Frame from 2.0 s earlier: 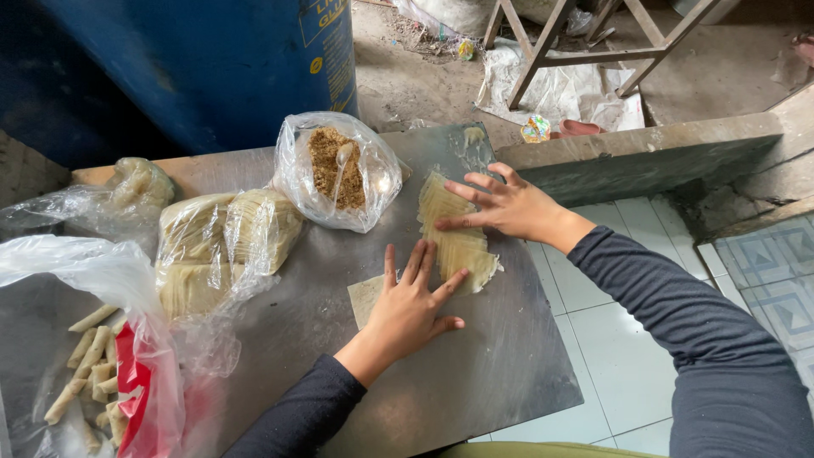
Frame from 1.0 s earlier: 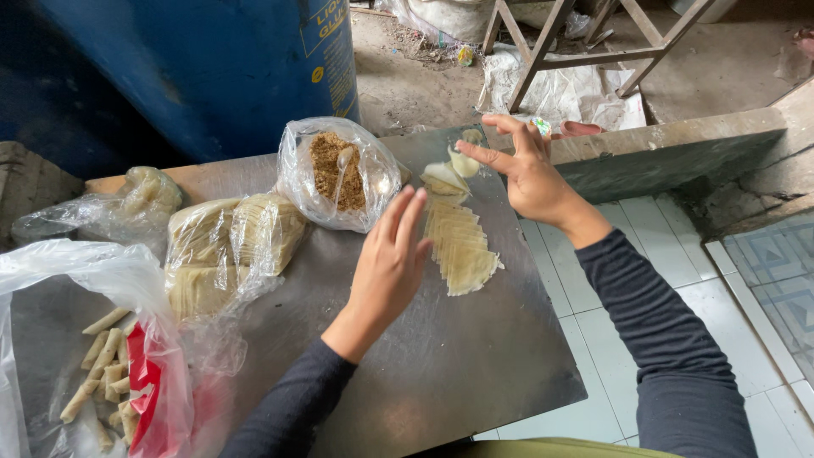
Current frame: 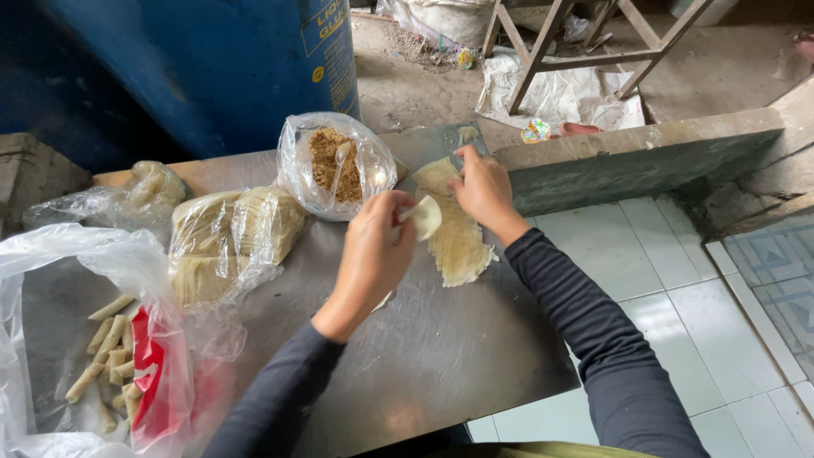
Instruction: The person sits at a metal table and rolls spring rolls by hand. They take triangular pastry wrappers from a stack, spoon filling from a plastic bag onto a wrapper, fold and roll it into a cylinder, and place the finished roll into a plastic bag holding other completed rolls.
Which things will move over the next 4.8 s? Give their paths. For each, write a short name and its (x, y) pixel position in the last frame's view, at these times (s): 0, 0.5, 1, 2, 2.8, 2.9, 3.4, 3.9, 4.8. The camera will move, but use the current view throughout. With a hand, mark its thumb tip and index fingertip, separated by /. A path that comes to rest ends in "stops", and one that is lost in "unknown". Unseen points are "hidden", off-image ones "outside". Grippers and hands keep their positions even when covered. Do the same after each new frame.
triangular pastry wrapper: (424, 218) (392, 258) (357, 311) (346, 316) stops
triangular pastry wrapper: (438, 176) (441, 171) (454, 237) (483, 305) stops
left hand: (409, 223)/(407, 206) (367, 266)/(371, 252) (354, 321)/(342, 287) (440, 305)/(449, 274) (434, 307)/(444, 275) (433, 306)/(444, 276) (432, 305)/(442, 274) (429, 307)/(441, 273) (428, 302)/(437, 266)
right hand: (451, 183)/(459, 153) (463, 169)/(464, 140) (481, 233)/(475, 198) (487, 165)/(456, 155) (465, 179)/(436, 169) (473, 170)/(450, 154) (484, 157)/(459, 143) (492, 149)/(461, 130) (479, 200)/(450, 194)

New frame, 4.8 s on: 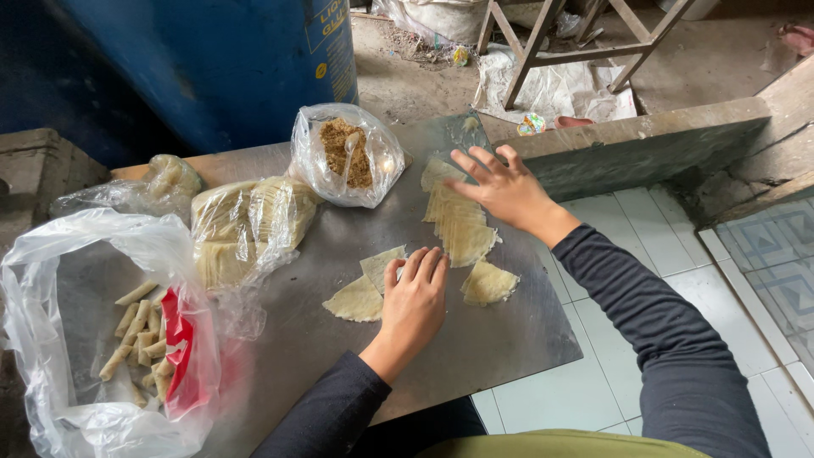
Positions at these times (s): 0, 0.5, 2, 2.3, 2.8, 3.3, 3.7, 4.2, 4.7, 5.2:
triangular pastry wrapper: (380, 266) (380, 266) (361, 272) (374, 288) stops
triangular pastry wrapper: (355, 300) (355, 300) (352, 319) (356, 315) (383, 304) (451, 316) (479, 339) (475, 336) (469, 340) (476, 343)
left hand: (434, 288)/(441, 253) (436, 289)/(443, 254) (337, 313)/(325, 307) (346, 310)/(333, 302) (372, 301)/(372, 284) (428, 316)/(427, 304) (449, 360)/(461, 342) (449, 362)/(461, 334) (453, 363)/(463, 334) (452, 313)/(471, 284)
right hand: (480, 190)/(451, 185) (471, 174)/(447, 164) (390, 245)/(386, 218) (417, 247)/(416, 224) (414, 297)/(414, 266) (470, 302)/(479, 271) (523, 348)/(484, 314) (504, 330)/(489, 300) (491, 334)/(471, 305) (530, 280)/(490, 250)

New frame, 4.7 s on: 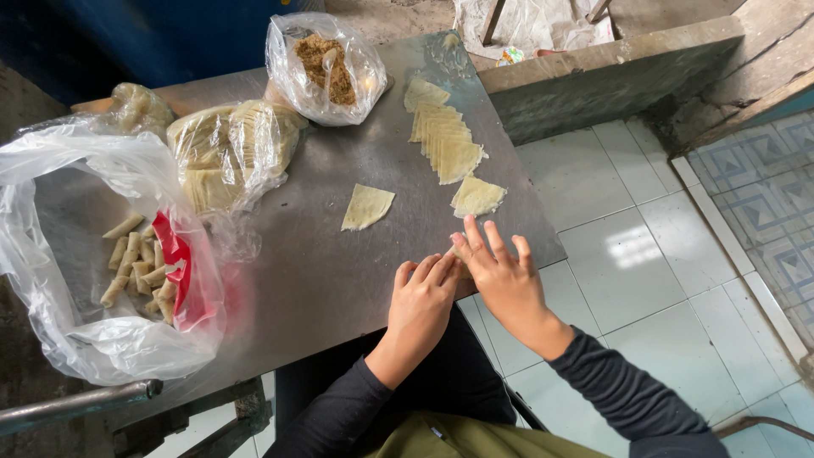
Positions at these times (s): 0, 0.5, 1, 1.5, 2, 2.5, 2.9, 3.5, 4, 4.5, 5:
triangular pastry wrapper: (477, 196) (477, 196) (478, 197) (476, 189) (491, 185) (477, 200) (476, 200) (475, 198) (494, 196) stops
left hand: (446, 287)/(454, 259) (442, 240)/(460, 210) (450, 201)/(448, 199) (477, 205)/(450, 164) (481, 189)/(490, 197) (469, 207)/(455, 190) (466, 211)/(450, 191) (467, 213)/(453, 192) (476, 215)/(480, 210) stops
right hand: (481, 258)/(460, 232) (515, 205)/(476, 179) (498, 191)/(499, 166) (493, 185)/(497, 158) (507, 175)/(510, 150) (496, 201)/(498, 179) (494, 201)/(501, 171) (495, 193)/(494, 159) (526, 200)/(508, 165) (527, 212)/(487, 180) (536, 206)/(486, 187)

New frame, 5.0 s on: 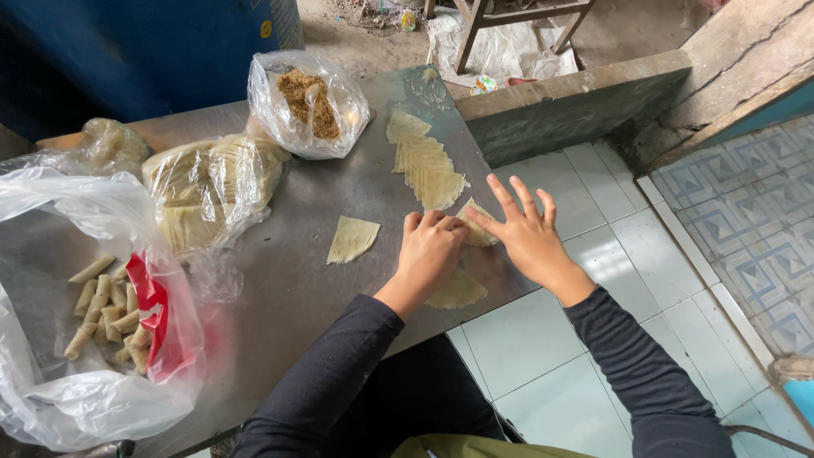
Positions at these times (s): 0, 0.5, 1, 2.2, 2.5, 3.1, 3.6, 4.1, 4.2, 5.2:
triangular pastry wrapper: (457, 290) (457, 290) (457, 290) (360, 303) (363, 302) (369, 302) (371, 300) (370, 300) (370, 299) (366, 304)
small clear plastic spoon: (310, 104) (310, 104) (310, 104) (310, 104) (310, 104) (310, 104) (320, 94) (342, 82) (343, 85) (392, 263)
left hand: (455, 244)/(462, 235) (455, 243)/(463, 234) (446, 253)/(434, 239) (335, 307)/(330, 299) (346, 305)/(334, 297) (352, 301)/(342, 293) (354, 294)/(343, 291) (352, 293)/(342, 289) (352, 293)/(342, 289) (345, 306)/(335, 295)
right hand: (517, 229)/(468, 212) (531, 228)/(487, 213) (524, 255)/(501, 235) (487, 280)/(451, 254) (458, 303)/(406, 288) (388, 277)/(380, 273) (335, 129)/(325, 121) (350, 65)/(351, 64) (352, 67)/(350, 67) (432, 240)/(424, 239)

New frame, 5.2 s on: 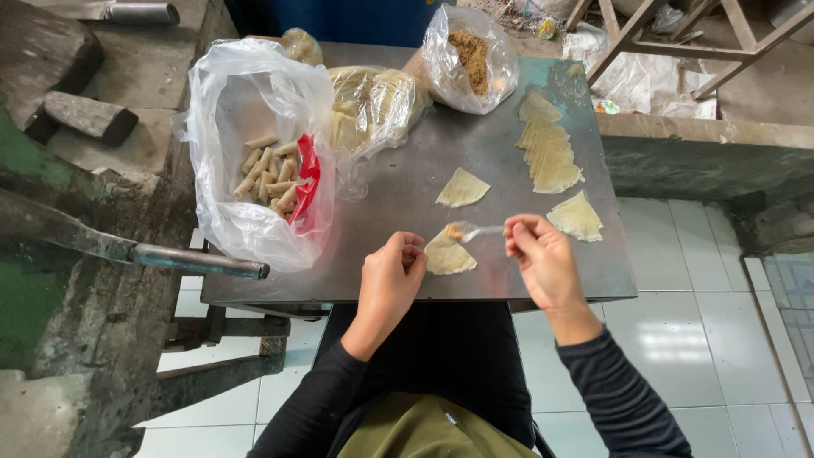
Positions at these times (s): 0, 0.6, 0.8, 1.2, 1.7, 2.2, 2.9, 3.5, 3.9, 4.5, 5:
triangular pastry wrapper: (448, 254) (443, 253) (445, 255) (448, 256) (450, 259) (447, 257) (443, 245) (441, 221) (447, 223) (446, 219) (444, 215)
small clear plastic spoon: (478, 232) (457, 260) (469, 268) (534, 124) hidden hidden hidden hidden hidden hidden hidden
left hand: (423, 254)/(418, 243) (420, 249)/(416, 238) (416, 250)/(417, 241) (429, 252)/(425, 244) (436, 264)/(434, 254) (435, 263)/(431, 261) (431, 266)/(433, 262) (440, 230)/(431, 221) (441, 236)/(433, 232) (441, 223)/(435, 220) (437, 216)/(434, 214)
right hand: (519, 227)/(511, 224) (493, 277)/(479, 272) (504, 291)/(490, 286) (574, 151)/(566, 142) (479, 243)/(484, 227) (471, 265)/(478, 259) (449, 265)/(449, 248) (452, 220)/(453, 215) (451, 235)/(457, 229) (450, 228)/(456, 220) (450, 218)/(455, 213)

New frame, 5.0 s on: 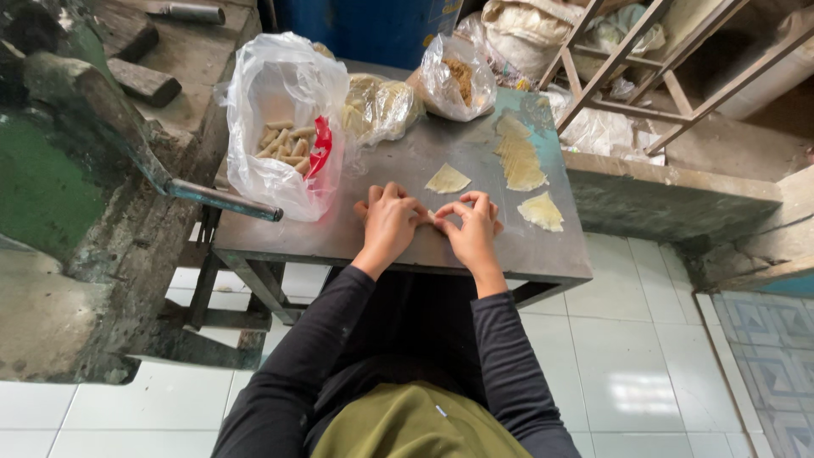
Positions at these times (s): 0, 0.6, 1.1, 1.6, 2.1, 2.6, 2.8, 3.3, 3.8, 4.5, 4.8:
triangular pastry wrapper: (446, 179) (446, 179) (446, 179) (446, 179) (446, 179) (446, 179) (450, 180) (389, 177) stops
triangular pastry wrapper: (429, 218) (425, 203) (313, 98) hidden hidden hidden hidden hidden hidden hidden hidden
triangular pastry wrapper: (541, 211) (541, 211) (536, 209) (539, 211) (540, 210) (530, 210) (529, 209) (452, 198) stops
left hand: (423, 217)/(420, 215) (428, 195)/(420, 193) (318, 96)/(305, 91) (514, 202)/(506, 190) (517, 199)/(516, 191) (473, 163)/(469, 151) (430, 184)/(421, 171) (370, 179)/(365, 165) (436, 209)/(429, 201) (438, 208)/(436, 202) (429, 213)/(427, 207)
right hand: (434, 221)/(438, 217) (470, 186)/(478, 188) (536, 228)/(541, 215) (535, 215)/(547, 211) (542, 212)/(545, 207) (540, 212)/(545, 211) (536, 202)/(545, 193) (454, 190)/(466, 179) (485, 159)/(488, 157) (467, 106)/(471, 101) (462, 108)/(480, 102)

